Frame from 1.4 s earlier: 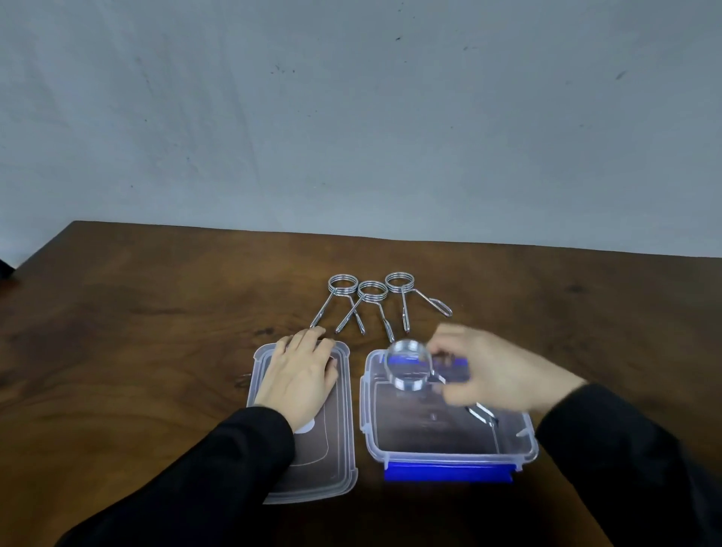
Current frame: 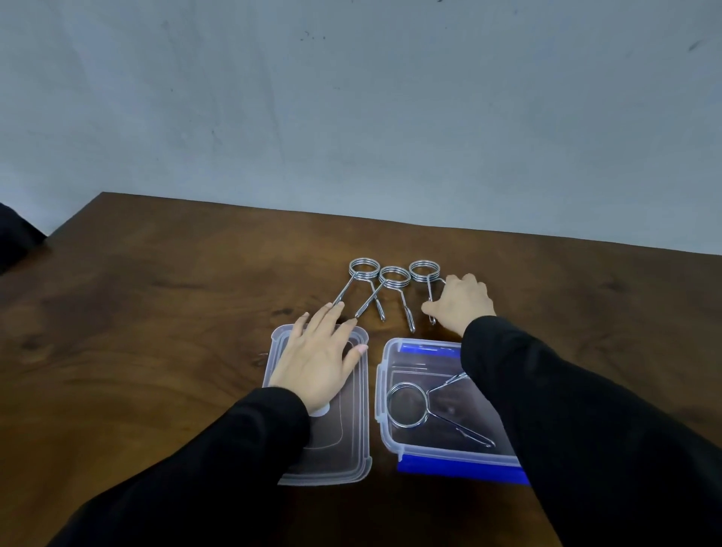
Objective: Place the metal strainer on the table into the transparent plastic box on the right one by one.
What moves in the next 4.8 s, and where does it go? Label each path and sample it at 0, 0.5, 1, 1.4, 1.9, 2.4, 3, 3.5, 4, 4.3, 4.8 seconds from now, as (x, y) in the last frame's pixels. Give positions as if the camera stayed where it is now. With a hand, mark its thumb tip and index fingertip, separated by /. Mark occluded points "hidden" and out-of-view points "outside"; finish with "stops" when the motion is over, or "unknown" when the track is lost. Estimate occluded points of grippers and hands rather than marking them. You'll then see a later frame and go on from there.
metal spring clip: (429, 280) (450, 323) (427, 404) (433, 405) (433, 405) (433, 405) (433, 405) hidden hidden hidden hidden
metal spring clip: (393, 288) (393, 288) (393, 288) (393, 288) (393, 288) (392, 282) (436, 350) (435, 404) (438, 395) (438, 399) (435, 416)
right hand: (424, 302)/(449, 288) (454, 348)/(450, 322) (430, 420)/(421, 387) (451, 359)/(445, 353) (379, 295)/(405, 313) (380, 286)/(397, 289) (433, 360)/(407, 308) (431, 414)/(411, 367) (427, 420)/(411, 358) (425, 418)/(408, 362) (423, 426)/(397, 371)

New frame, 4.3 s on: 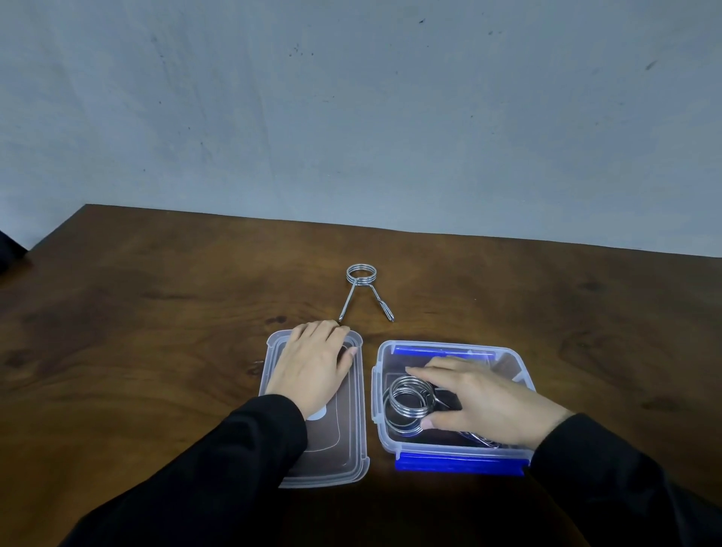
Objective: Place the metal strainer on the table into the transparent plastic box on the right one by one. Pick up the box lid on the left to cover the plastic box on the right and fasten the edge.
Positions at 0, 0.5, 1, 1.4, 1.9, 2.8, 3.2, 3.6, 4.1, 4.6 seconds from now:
metal spring clip: (432, 398) (430, 415) (435, 418) (438, 412) (441, 412) (441, 412) hidden hidden hidden hidden
metal spring clip: (362, 285) (362, 285) (362, 285) (362, 285) (362, 285) (416, 285) (445, 418) (436, 419) (443, 420) (443, 419)
left hand: (350, 344)/(345, 331) (350, 344)/(345, 331) (349, 344)/(345, 332) (349, 344)/(345, 332) (350, 344)/(346, 332) (350, 343)/(347, 327) (349, 344)/(346, 327) (349, 344)/(346, 328) (350, 344)/(347, 326) (327, 329)/(334, 338)
right hand: (421, 417)/(402, 364) (419, 425)/(391, 373) (416, 426)/(394, 373) (417, 407)/(401, 372) (396, 302)/(402, 304) (416, 308)/(415, 299) (450, 433)/(430, 401) (438, 436)/(419, 396) (442, 435)/(423, 388) (451, 402)/(433, 369)

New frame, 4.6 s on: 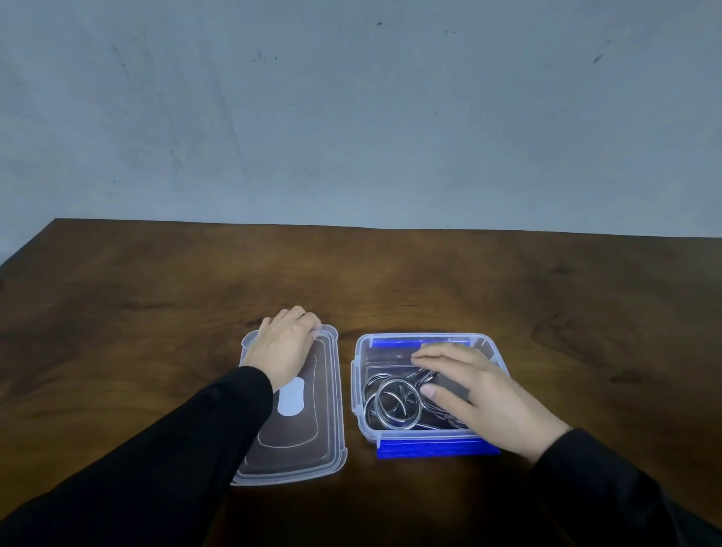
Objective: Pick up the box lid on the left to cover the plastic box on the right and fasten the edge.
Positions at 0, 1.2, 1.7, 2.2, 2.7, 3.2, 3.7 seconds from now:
clear plastic lid with label: (291, 400) (467, 352) (447, 379) (449, 381) (450, 380) (440, 379) (443, 381)
left hand: (307, 328)/(314, 336) (361, 357)/(378, 307) (380, 375)/(358, 337) (382, 375)/(357, 340) (386, 375)/(360, 339) (400, 470)/(410, 410) (423, 450)/(410, 405)
right hand: (425, 388)/(408, 358) (533, 351)/(516, 332) (497, 377)/(500, 353) (504, 383)/(502, 357) (502, 380)/(498, 337) (426, 334)/(438, 344) (423, 336)/(428, 321)

